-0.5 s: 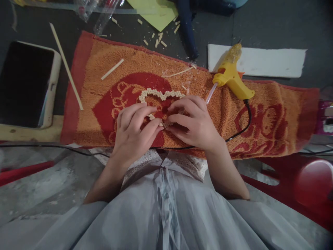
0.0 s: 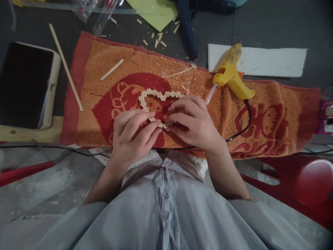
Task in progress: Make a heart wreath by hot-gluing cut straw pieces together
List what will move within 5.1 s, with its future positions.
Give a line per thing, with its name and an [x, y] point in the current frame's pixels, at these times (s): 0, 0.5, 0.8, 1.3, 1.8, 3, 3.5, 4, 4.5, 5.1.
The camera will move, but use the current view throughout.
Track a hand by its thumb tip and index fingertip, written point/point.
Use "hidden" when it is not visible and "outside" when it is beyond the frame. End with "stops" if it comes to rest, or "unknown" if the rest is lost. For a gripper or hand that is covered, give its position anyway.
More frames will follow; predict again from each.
right hand: [168, 125]/[166, 123] [169, 125]/[165, 123] [168, 126]/[165, 123] [179, 137]/[173, 132] [174, 138]/[166, 130] [170, 127]/[166, 125] [170, 127]/[167, 124] [169, 124]/[166, 124] stops

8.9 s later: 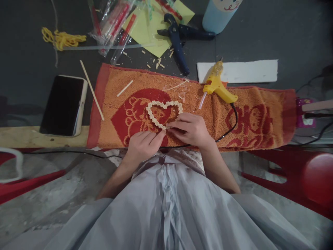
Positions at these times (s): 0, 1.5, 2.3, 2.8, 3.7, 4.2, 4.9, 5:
right hand: [171, 128]/[167, 126] [178, 144]/[179, 146] [179, 144]/[180, 145] [181, 142]/[181, 143] [174, 129]/[169, 123] [172, 128]/[169, 126] stops

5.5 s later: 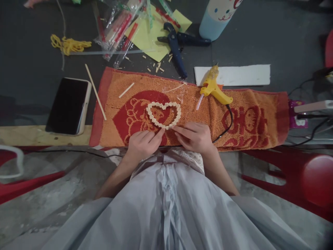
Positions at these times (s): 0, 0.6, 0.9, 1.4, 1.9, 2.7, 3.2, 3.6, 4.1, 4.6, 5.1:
right hand: [177, 133]/[172, 129] [178, 134]/[171, 129] [177, 134]/[171, 129] [177, 133]/[171, 129] [178, 133]/[171, 129] [172, 130]/[169, 124] [170, 129]/[167, 124] [170, 129]/[167, 127] [170, 129]/[166, 128] [171, 129]/[167, 128] [171, 129]/[169, 127]

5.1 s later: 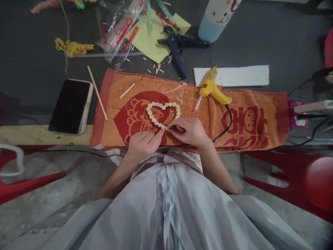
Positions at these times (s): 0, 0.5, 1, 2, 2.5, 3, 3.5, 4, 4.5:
right hand: [170, 129]/[169, 127] [171, 128]/[173, 131] [170, 129]/[172, 129] [171, 128]/[172, 130] [171, 127]/[175, 132] [171, 127]/[174, 131] [171, 127]/[174, 131] [171, 127]/[173, 130] [172, 127]/[171, 126]

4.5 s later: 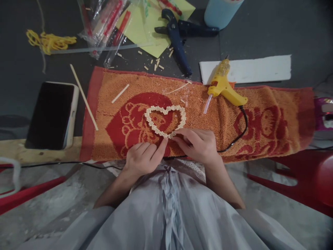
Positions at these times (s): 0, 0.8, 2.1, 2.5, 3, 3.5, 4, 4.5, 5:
right hand: [176, 136]/[176, 135] [174, 138]/[169, 135] [173, 135]/[169, 134] [173, 135]/[169, 134] [173, 136]/[170, 134] [175, 138]/[170, 136] [176, 137]/[176, 138] [174, 138]/[169, 131] [174, 137]/[171, 136]

